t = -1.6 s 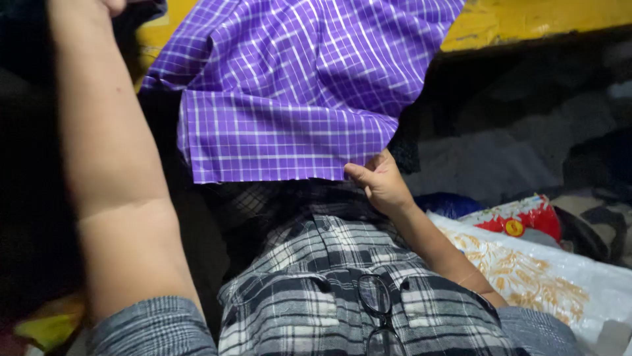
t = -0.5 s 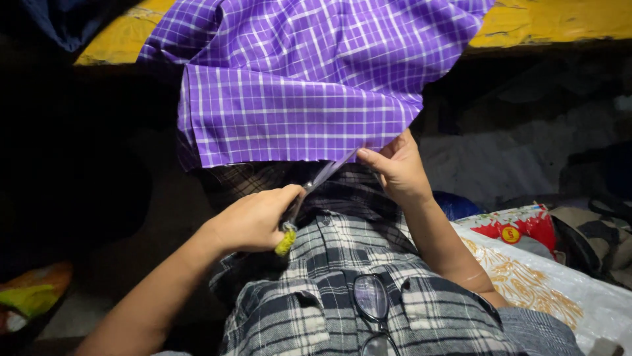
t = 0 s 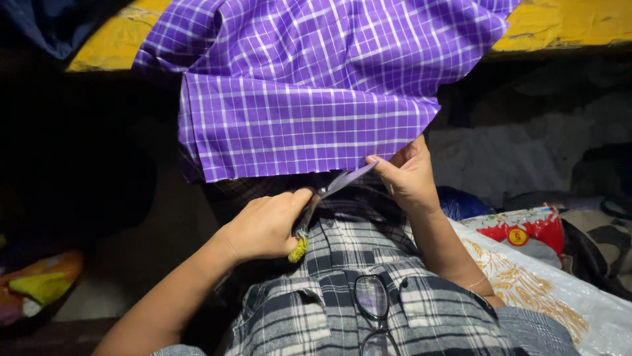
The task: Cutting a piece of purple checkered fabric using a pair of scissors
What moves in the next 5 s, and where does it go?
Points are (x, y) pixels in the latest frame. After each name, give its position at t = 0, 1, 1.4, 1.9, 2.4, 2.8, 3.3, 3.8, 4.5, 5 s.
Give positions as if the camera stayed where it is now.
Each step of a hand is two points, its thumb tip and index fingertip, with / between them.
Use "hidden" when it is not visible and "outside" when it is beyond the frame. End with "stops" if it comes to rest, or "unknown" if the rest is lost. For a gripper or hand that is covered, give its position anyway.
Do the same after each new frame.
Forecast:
scissors with yellow-wrapped handle: (322, 195) (316, 199) (330, 191) (339, 187) (334, 186) (339, 183) (351, 178) (351, 179) (347, 181) (356, 174)
left hand: (295, 240)/(307, 199) (289, 238)/(302, 203) (301, 232)/(310, 200) (306, 225)/(323, 192) (300, 229)/(320, 196) (306, 228)/(323, 192) (316, 220)/(337, 188) (317, 221)/(338, 191) (313, 222)/(330, 192) (320, 214)/(327, 190)
right hand: (368, 153)/(392, 124) (366, 160)/(390, 131) (362, 172)/(376, 154) (357, 177)/(360, 163) (379, 159)/(398, 132) (373, 168)/(384, 148) (373, 175)/(377, 155) (373, 178)/(377, 156) (396, 153)/(413, 124) (391, 154)/(420, 122)

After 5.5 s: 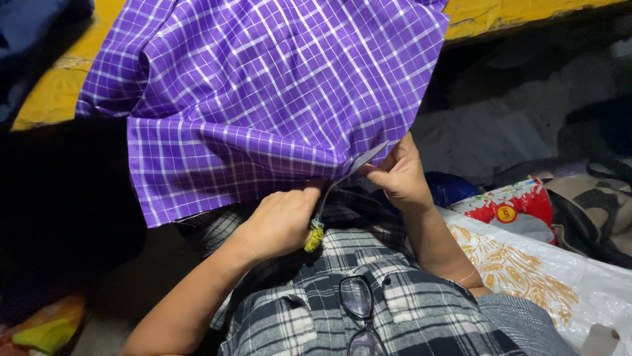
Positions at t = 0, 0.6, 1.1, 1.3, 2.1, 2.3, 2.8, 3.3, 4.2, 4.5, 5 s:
large purple checkered fabric: (265, 103) (265, 100) (266, 99) (265, 98) (263, 91) (262, 92) (264, 92) (265, 93) (267, 89) stops
scissors with yellow-wrapped handle: (336, 182) (345, 177) (348, 171) (349, 170) (350, 164) (350, 164) (350, 167) (352, 163) (350, 163) (352, 160) (353, 158)
left hand: (305, 227)/(310, 203) (317, 221)/(321, 199) (324, 222)/(328, 196) (324, 220)/(327, 195) (317, 217)/(318, 193) (317, 219)/(317, 194) (316, 221)/(321, 194) (320, 217)/(325, 192) (320, 215)/(324, 189) (322, 212)/(325, 185) (324, 210)/(329, 183)
right hand: (358, 167)/(380, 130) (360, 172)/(382, 131) (360, 177)/(380, 132) (360, 178)/(379, 129) (374, 141)/(395, 105) (373, 142)/(397, 105) (370, 148)/(399, 103) (362, 158)/(393, 107) (393, 126)/(403, 94) (382, 126)/(400, 92) (371, 132)/(399, 95)

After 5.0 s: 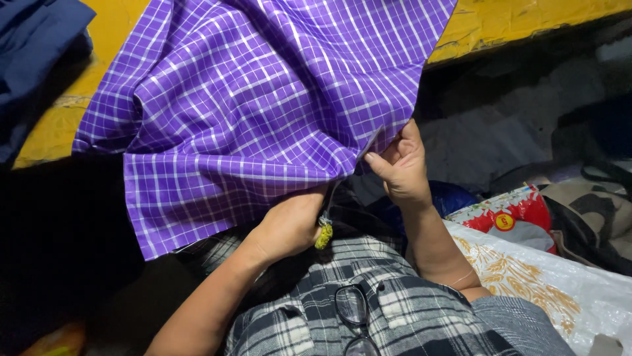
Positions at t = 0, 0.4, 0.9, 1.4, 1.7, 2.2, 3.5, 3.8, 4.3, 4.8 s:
large purple checkered fabric: (259, 114) (259, 113) (260, 110) (260, 110) (260, 112) (260, 112) (266, 109) stops
scissors with yellow-wrapped handle: (346, 176) (350, 170) (352, 164) (348, 173) (351, 169) (354, 167) (353, 169) (352, 168) (359, 166) (363, 165)
left hand: (319, 229)/(323, 201) (324, 223)/(327, 196) (326, 218)/(331, 185) (319, 226)/(324, 197) (324, 221)/(329, 189) (328, 221)/(333, 186) (332, 220)/(337, 190) (330, 221)/(334, 191) (336, 217)/(341, 190) (340, 216)/(345, 191)
right hand: (360, 152)/(385, 115) (355, 159)/(381, 118) (355, 167)/(386, 112) (385, 130)/(392, 101) (376, 137)/(393, 102) (372, 148)/(395, 105) (379, 147)/(401, 110) (386, 124)/(403, 93) (385, 135)/(413, 95) (383, 143)/(411, 105)

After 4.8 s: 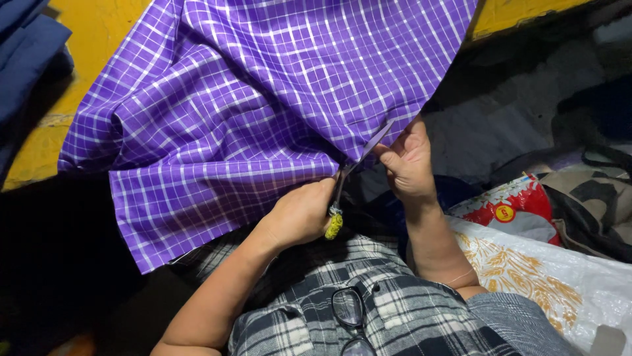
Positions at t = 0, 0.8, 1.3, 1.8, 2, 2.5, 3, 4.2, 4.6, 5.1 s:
scissors with yellow-wrapped handle: (354, 166) (355, 164) (351, 170) (361, 164) (358, 165) (364, 159) (362, 164) (368, 159) (372, 157) (372, 155)
left hand: (333, 219)/(336, 193) (333, 212)/(341, 176) (322, 219)/(327, 196) (330, 208)/(341, 176) (327, 212)/(338, 180) (333, 201)/(342, 176) (327, 208)/(338, 181) (343, 203)/(346, 183) (336, 204)/(341, 187) (338, 201)/(343, 185)
right hand: (372, 143)/(397, 104) (375, 142)/(405, 107) (395, 119)/(411, 90) (388, 130)/(424, 82) (391, 129)/(428, 83) (383, 137)/(423, 89) (409, 117)/(439, 76) (398, 129)/(433, 79) (408, 121)/(448, 73) (399, 128)/(442, 78)

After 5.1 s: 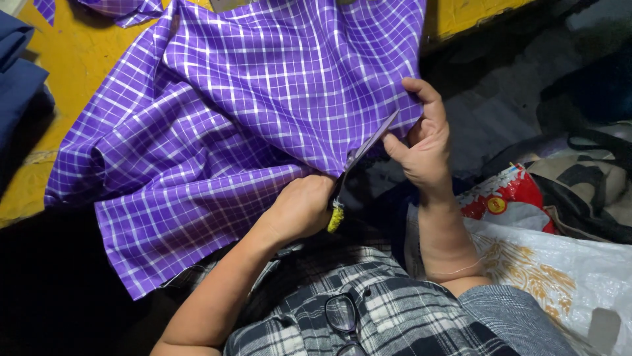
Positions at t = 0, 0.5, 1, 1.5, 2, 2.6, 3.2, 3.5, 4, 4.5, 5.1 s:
scissors with yellow-wrapped handle: (354, 161) (355, 160) (362, 157) (364, 152) (365, 150) (371, 152) (373, 148) (376, 144) (373, 154) (378, 152) (381, 147)
left hand: (326, 209)/(329, 193) (324, 206)/(328, 191) (332, 196)/(335, 190) (335, 198)/(342, 185) (337, 197)/(342, 180) (338, 195)/(360, 150) (350, 192)/(364, 145) (348, 185)/(367, 140) (341, 193)/(362, 161) (345, 191)/(363, 160) (350, 189)/(369, 158)
right hand: (374, 134)/(408, 83) (377, 135)/(410, 82) (399, 116)/(430, 65) (391, 123)/(427, 71) (387, 127)/(425, 73) (422, 104)/(463, 52) (413, 111)/(455, 57) (408, 116)/(450, 62) (440, 92)/(485, 39) (437, 100)/(480, 39) (427, 112)/(465, 49)

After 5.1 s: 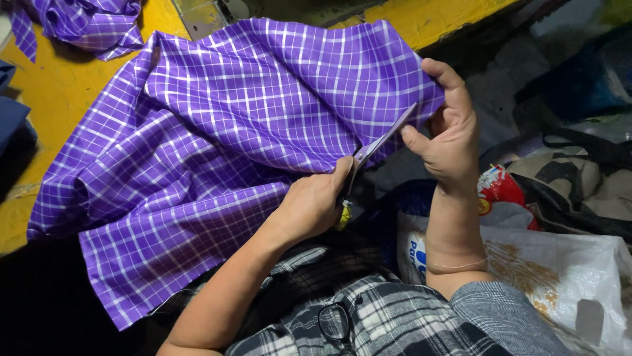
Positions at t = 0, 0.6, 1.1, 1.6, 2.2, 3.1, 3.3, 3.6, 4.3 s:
scissors with yellow-wrapped handle: (360, 158) (363, 156) (363, 155) (368, 156) (373, 152) (376, 144) (376, 147) (384, 142) (388, 138)
left hand: (334, 200)/(350, 170) (339, 197)/(352, 170) (336, 197)/(352, 170) (339, 197)/(355, 163) (342, 189)/(356, 168) (349, 181)/(365, 163) (349, 187)/(366, 163) (359, 193)/(368, 152) (363, 179)/(373, 146)
right hand: (398, 123)/(426, 64) (390, 129)/(417, 71) (392, 131)/(419, 72) (420, 107)/(462, 50) (414, 118)/(451, 61) (406, 120)/(449, 65) (430, 106)/(470, 64) (423, 109)/(464, 78) (416, 115)/(465, 82)

